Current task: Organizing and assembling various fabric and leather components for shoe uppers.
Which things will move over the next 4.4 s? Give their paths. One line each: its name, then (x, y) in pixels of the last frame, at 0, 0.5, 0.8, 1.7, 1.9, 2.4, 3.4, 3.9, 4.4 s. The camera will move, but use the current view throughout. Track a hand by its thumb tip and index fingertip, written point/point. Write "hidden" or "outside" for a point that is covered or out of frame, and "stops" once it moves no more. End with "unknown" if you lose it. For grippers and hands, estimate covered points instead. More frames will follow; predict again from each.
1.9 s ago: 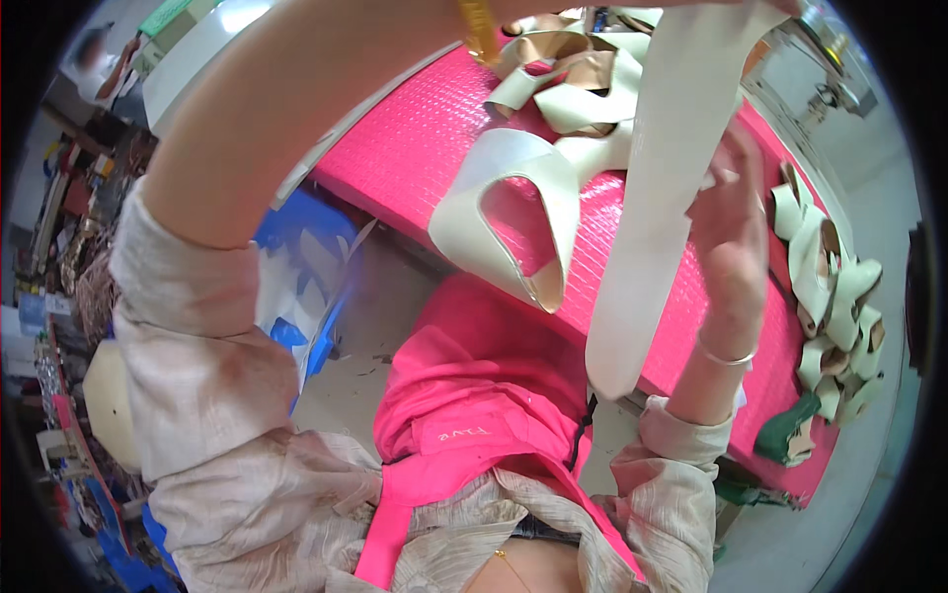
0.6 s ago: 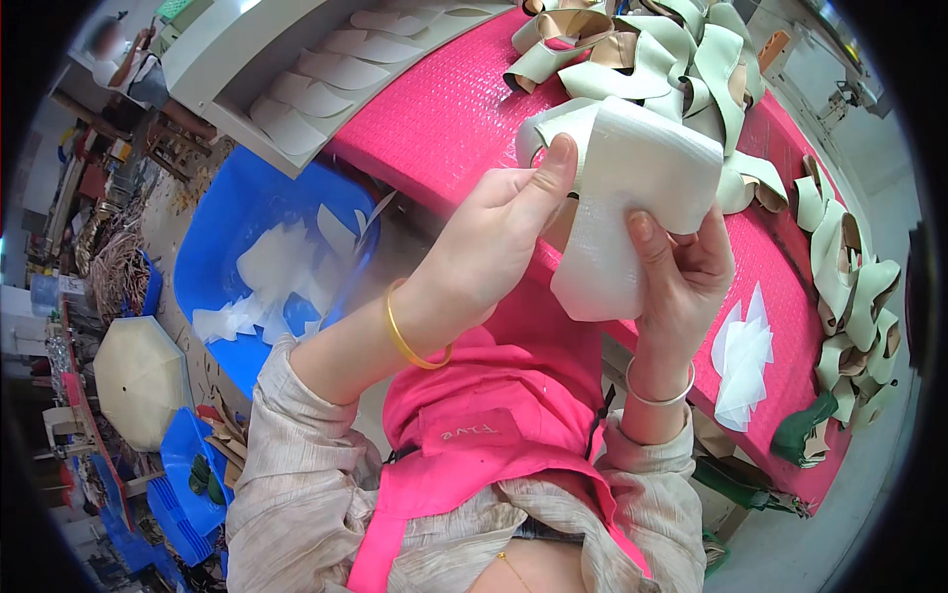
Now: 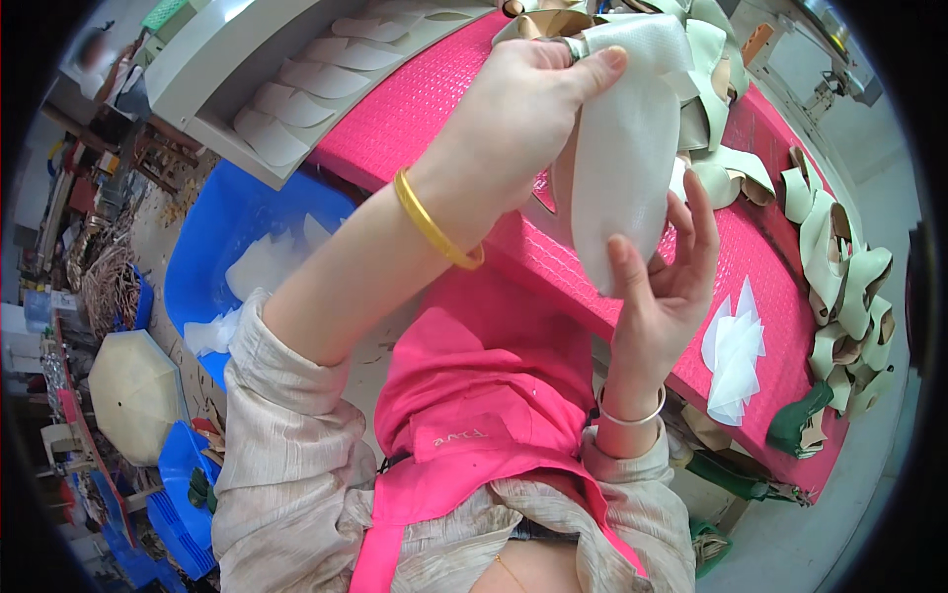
green shoe upper with tan lining: (569, 185) (579, 229) (573, 233) (554, 158) (552, 168) (537, 192) (563, 196) (608, 175) (541, 149)
white heel reinforcement strip: (625, 141) (648, 136) (644, 149) (582, 302) (570, 236) (543, 264) (538, 288) (562, 286) (501, 166)
left hand: (622, 60)/(628, 84) (658, 51)/(662, 88) (667, 101)/(667, 103) (525, 255)/(533, 242) (526, 282)/(530, 265) (517, 316)/(513, 303) (520, 327)/(519, 264) (542, 259)/(544, 273) (425, 104)/(478, 126)
right hand: (609, 242)/(699, 181) (621, 217)/(687, 174) (612, 216)/(683, 172) (634, 296)/(641, 288) (613, 188)/(622, 180) (561, 204)/(566, 200) (566, 231)/(566, 219) (622, 163)/(602, 178) (498, 252)/(504, 215)

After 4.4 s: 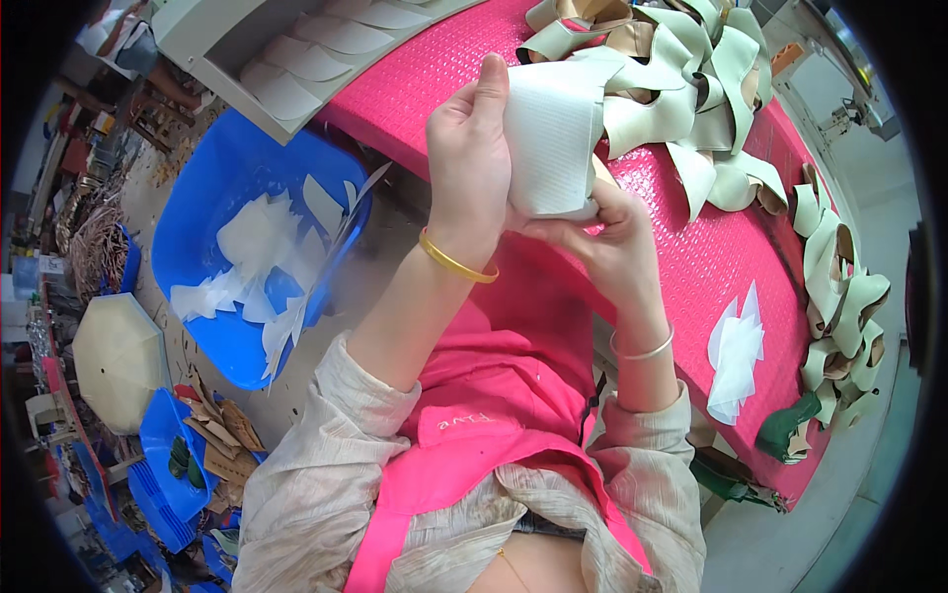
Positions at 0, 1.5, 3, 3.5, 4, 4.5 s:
green shoe upper with tan lining: (590, 126) (550, 156) (459, 128) (407, 131) (538, 243) (630, 142)
white heel reinforcement strip: (551, 136) (587, 201) (450, 128) (372, 111) hidden hidden
left hand: (480, 60)/(529, 92) (574, 250)/(584, 218) (477, 174)/(380, 117) (406, 149)/(302, 69) (502, 170)/(521, 180) (564, 66)/(613, 81)
right hand: (537, 227)/(544, 189) (635, 199)/(613, 224) (459, 181)/(469, 172) (469, 105)/(470, 75) (549, 64)/(531, 81) (616, 280)/(684, 141)

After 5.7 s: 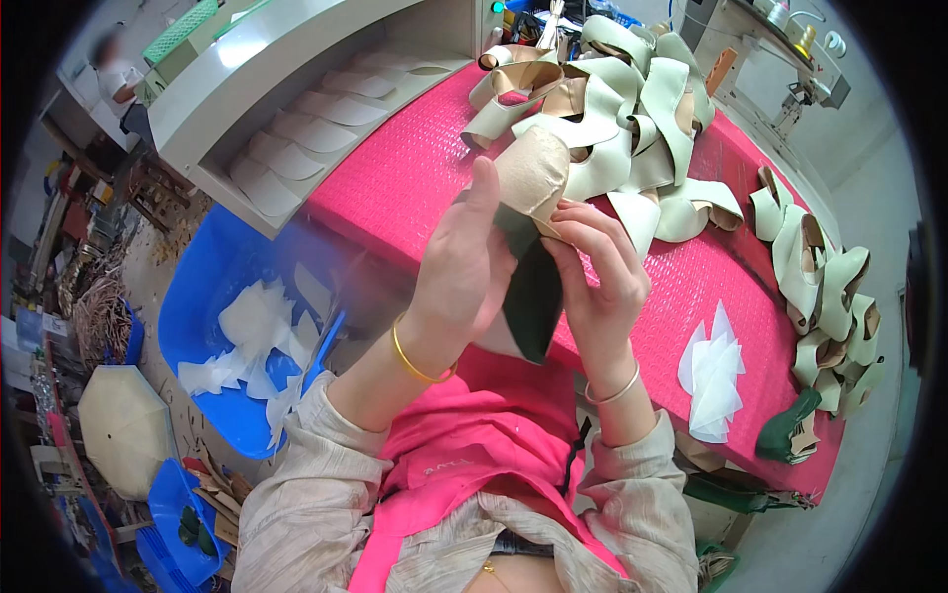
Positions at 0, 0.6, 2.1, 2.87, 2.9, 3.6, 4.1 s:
green shoe upper with tan lining: (530, 230) (551, 245) (570, 253) (549, 255) stops
left hand: (465, 159)/(536, 159) (513, 347)/(536, 310) (590, 313)/(583, 310) (557, 309)/(554, 301) (557, 307)/(555, 298) (560, 345)/(569, 321) (581, 349)/(594, 324)
right hand: (546, 238)/(562, 221) (645, 202)/(635, 214) (649, 311)/(638, 300) (596, 311)/(599, 304) (596, 310)/(600, 303) (589, 310)/(597, 302) (603, 316)/(610, 306)

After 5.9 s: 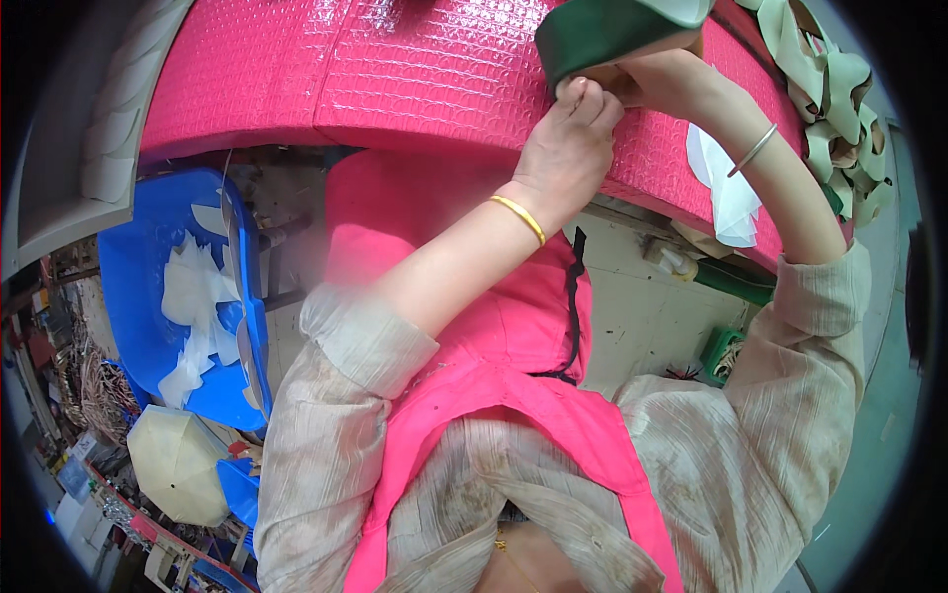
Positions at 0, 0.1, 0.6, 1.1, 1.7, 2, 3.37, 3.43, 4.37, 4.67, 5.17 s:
green shoe upper with tan lining: (615, 37) (624, 63) (626, 32) (578, 50) (582, 50) (596, 46) (616, 69) (617, 65) (618, 88) stops
left hand: (600, 141)/(594, 119) (607, 146)/(601, 121) (624, 123)/(628, 101) (499, 165)/(496, 153) (518, 154)/(528, 120) (539, 151)/(548, 115) (558, 154)/(572, 124) (564, 154)/(577, 124) (557, 178)/(570, 141) (566, 176)/(580, 143) (586, 178)/(604, 143)
right hand: (595, 89)/(577, 72) (609, 86)/(588, 61) (632, 81)/(615, 67) (576, 103)/(565, 87) (544, 99)/(500, 77) (579, 93)/(559, 70) (595, 93)/(594, 80) (600, 96)/(589, 85) (639, 111)/(625, 95) (619, 114)/(610, 92) (623, 129)/(603, 105)

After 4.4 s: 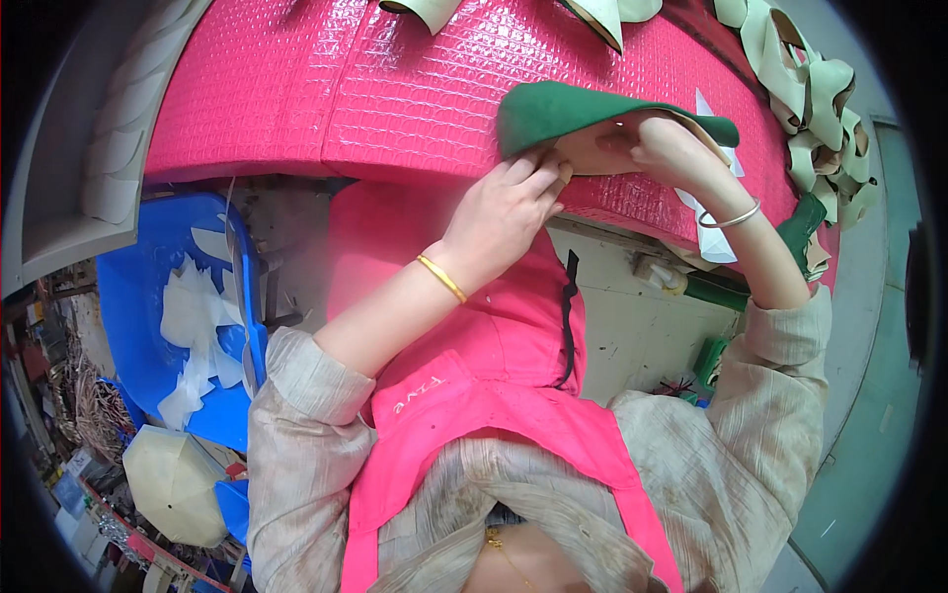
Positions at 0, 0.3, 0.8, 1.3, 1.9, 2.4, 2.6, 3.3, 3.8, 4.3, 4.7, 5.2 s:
green shoe upper with tan lining: (607, 122) (605, 122) (607, 125) (590, 121) (601, 57) (588, 95) (586, 72) (451, 105) (519, 150) (523, 162) (541, 134) (549, 172)
left hand: (551, 209)/(563, 175) (559, 207)/(572, 176) (577, 208)/(594, 175) (482, 168)/(507, 132) (508, 173)/(525, 142) (562, 210)/(574, 168) (605, 209)/(604, 170) (400, 59)/(366, 44) (490, 79)/(467, 82) (462, 84)/(456, 84) (527, 161)/(529, 103) (480, 107)/(481, 87)
right hand: (626, 142)/(613, 126) (608, 146)/(600, 125) (612, 161)/(593, 139) (546, 198)/(539, 145) (599, 169)/(585, 150) (645, 197)/(648, 194) (649, 192)/(649, 183) (488, 87)/(458, 46) (565, 140)/(553, 113) (604, 153)/(597, 137) (606, 128)/(589, 114) (616, 145)/(606, 134)

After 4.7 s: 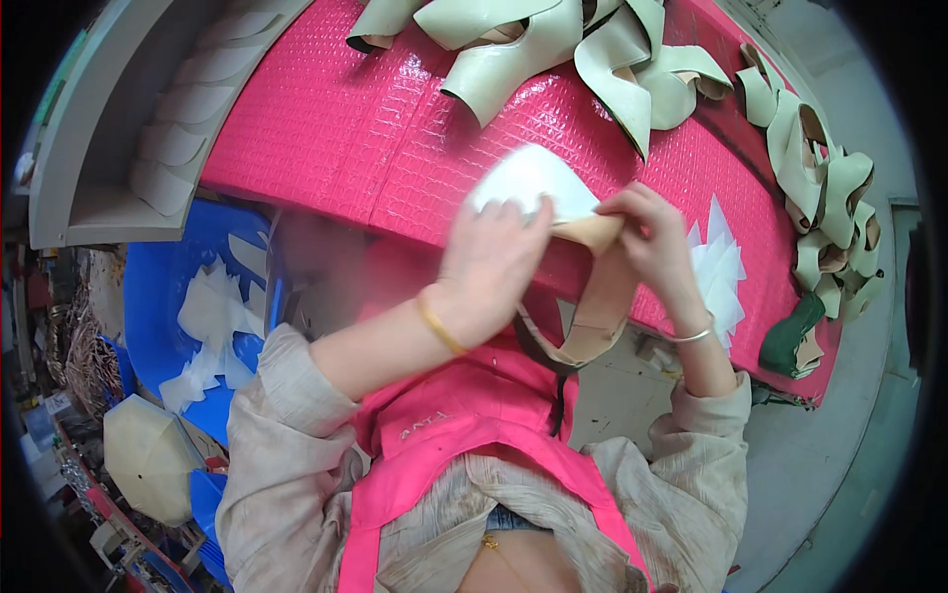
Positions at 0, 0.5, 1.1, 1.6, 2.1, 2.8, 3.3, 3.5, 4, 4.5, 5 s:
green shoe upper with tan lining: (563, 234) (564, 268) (590, 257) (611, 254) (624, 257) (591, 270) (549, 292) (561, 281) (566, 255) (584, 255) (595, 263)
left hand: (546, 259)/(557, 210) (515, 203)/(519, 183) (504, 387)/(512, 366) (542, 331)/(552, 314) (558, 305)/(569, 266) (548, 290)/(564, 231) (515, 260)/(507, 200) (514, 265)/(529, 191) (533, 247)/(559, 196) (559, 297)/(567, 258) (565, 285)/(576, 245)
right hand: (622, 233)/(609, 219) (629, 246)/(622, 236) (623, 195)/(609, 199) (651, 206)/(640, 185) (649, 222)/(637, 199) (598, 245)/(597, 233) (583, 254)/(574, 252) (573, 260)/(553, 249) (614, 262)/(590, 247) (592, 231)/(593, 212) (606, 227)/(611, 214)

